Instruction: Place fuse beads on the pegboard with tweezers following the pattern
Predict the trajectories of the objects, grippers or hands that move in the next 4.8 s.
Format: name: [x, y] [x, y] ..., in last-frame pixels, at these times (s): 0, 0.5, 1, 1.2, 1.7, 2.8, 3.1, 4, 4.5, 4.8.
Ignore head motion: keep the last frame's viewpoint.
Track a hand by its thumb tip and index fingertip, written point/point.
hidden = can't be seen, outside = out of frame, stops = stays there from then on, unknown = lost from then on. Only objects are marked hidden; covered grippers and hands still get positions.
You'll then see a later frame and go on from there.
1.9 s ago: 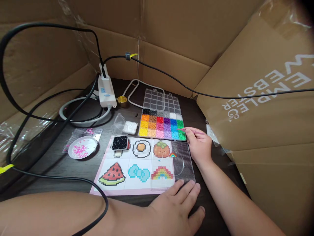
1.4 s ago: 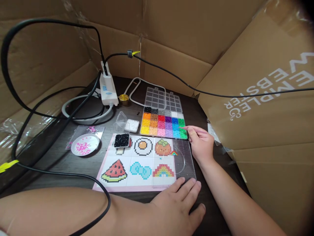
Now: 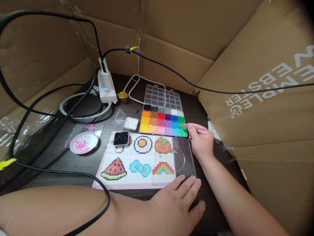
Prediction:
pink tweezers: [189, 127] [189, 126] [193, 136] [182, 149] [178, 154] [186, 144] [191, 137] [195, 133] stops
left hand: [197, 224]/[203, 204] [196, 225]/[203, 204] [198, 227]/[204, 204] outside/[204, 204] outside/[204, 205] outside/[205, 206] stops
right hand: [188, 125]/[184, 126] [188, 125]/[184, 125] [189, 135]/[185, 135] [181, 148]/[176, 149] [174, 152]/[170, 155] [184, 144]/[180, 143] [189, 136]/[186, 136] [193, 129]/[192, 130] [197, 128]/[195, 129] [198, 127]/[195, 129]

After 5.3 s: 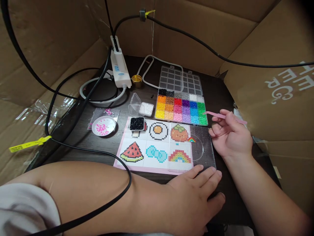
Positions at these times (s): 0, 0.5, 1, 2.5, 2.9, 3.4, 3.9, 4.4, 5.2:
pink tweezers: [223, 117] [222, 116] [221, 116] [221, 117] [221, 117] [223, 114] [215, 112] stops
left hand: [210, 228]/[224, 195] [210, 228]/[224, 195] [210, 229]/[224, 197] [210, 228]/[224, 197] [210, 228]/[224, 196] [209, 227]/[222, 194] [214, 208]/[220, 193] [215, 207]/[220, 193] [215, 210]/[220, 193]
right hand: [228, 111]/[221, 111] [224, 112]/[219, 112] [220, 113]/[218, 112] [221, 113]/[218, 112] [221, 112]/[218, 112] [221, 110]/[219, 110] [211, 111]/[208, 110] [209, 111]/[206, 110] [209, 112]/[206, 111]

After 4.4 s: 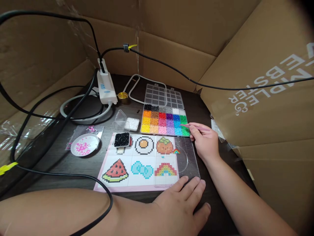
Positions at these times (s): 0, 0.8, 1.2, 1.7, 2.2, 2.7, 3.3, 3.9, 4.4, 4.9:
pink tweezers: [193, 127] [193, 127] [193, 127] [194, 127] [190, 143] [183, 154] [184, 154] [183, 154] [198, 137] [202, 127]
left hand: [204, 223]/[208, 206] [204, 227]/[208, 206] [203, 234]/[209, 206] outside/[209, 205] outside/[209, 207] outside/[211, 209] outside/[210, 209] outside/[211, 209] outside/[212, 209] [202, 232]/[208, 206]
right hand: [190, 125]/[187, 124] [190, 126]/[187, 125] [189, 126]/[186, 125] [190, 126]/[188, 124] [185, 143]/[181, 142] [180, 154]/[176, 155] [179, 154]/[174, 156] [178, 155]/[174, 156] [194, 135]/[191, 133] [199, 124]/[198, 123]

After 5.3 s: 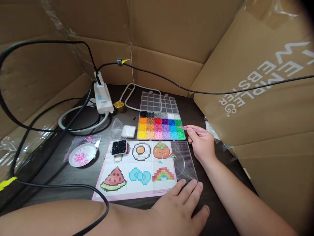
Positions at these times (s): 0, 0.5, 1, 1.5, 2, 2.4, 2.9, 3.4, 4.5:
pink tweezers: [190, 128] [187, 130] [187, 131] [187, 131] [192, 132] [188, 149] [182, 157] stops
left hand: [205, 229]/[208, 209] [205, 228]/[208, 208] [203, 228]/[207, 209] [203, 229]/[207, 209] outside/[209, 209] outside/[209, 211] stops
right hand: [188, 127]/[185, 127] [183, 129]/[181, 129] [184, 128]/[181, 129] [184, 129]/[181, 129] [189, 130]/[186, 129] [185, 149]/[182, 149] [178, 160]/[173, 160] stops

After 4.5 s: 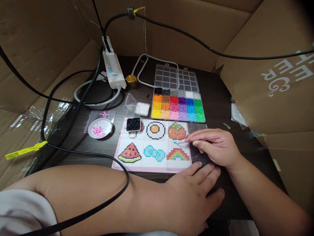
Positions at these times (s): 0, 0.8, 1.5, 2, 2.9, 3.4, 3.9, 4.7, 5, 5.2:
pink tweezers: [198, 140] [202, 136] [220, 109] [211, 109] [210, 108] [210, 109] [211, 109] [203, 136] [200, 138] [199, 140]
left hand: [210, 225]/[223, 191] [211, 225]/[224, 192] [214, 204]/[220, 190] [216, 203]/[220, 189] [217, 206]/[220, 189] [216, 204]/[219, 188] [214, 205]/[220, 189] [211, 219]/[221, 190] [211, 220]/[221, 190] [210, 222]/[221, 190]
right hand: [192, 141]/[187, 142] [196, 138]/[191, 137] [216, 106]/[212, 106] [207, 108]/[203, 107] [206, 108]/[202, 106] [206, 107]/[203, 106] [207, 107]/[204, 106] [195, 136]/[190, 137] [192, 140]/[187, 141] [192, 141]/[187, 142]

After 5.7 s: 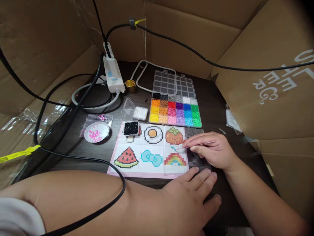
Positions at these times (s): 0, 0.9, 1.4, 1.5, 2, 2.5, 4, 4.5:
pink tweezers: [195, 145] [195, 146] [201, 138] [208, 122] [208, 113] [207, 109] [202, 108] [202, 108]
left hand: [207, 233]/[219, 198] [207, 234]/[220, 197] [207, 233]/[219, 197] [211, 226]/[218, 196] [213, 209]/[216, 195] stops
right hand: [189, 147]/[185, 147] [189, 148]/[185, 147] [195, 138]/[191, 136] [205, 122]/[202, 119] [203, 111]/[201, 109] [204, 108]/[201, 106] [198, 107]/[195, 107] [198, 107]/[195, 107]

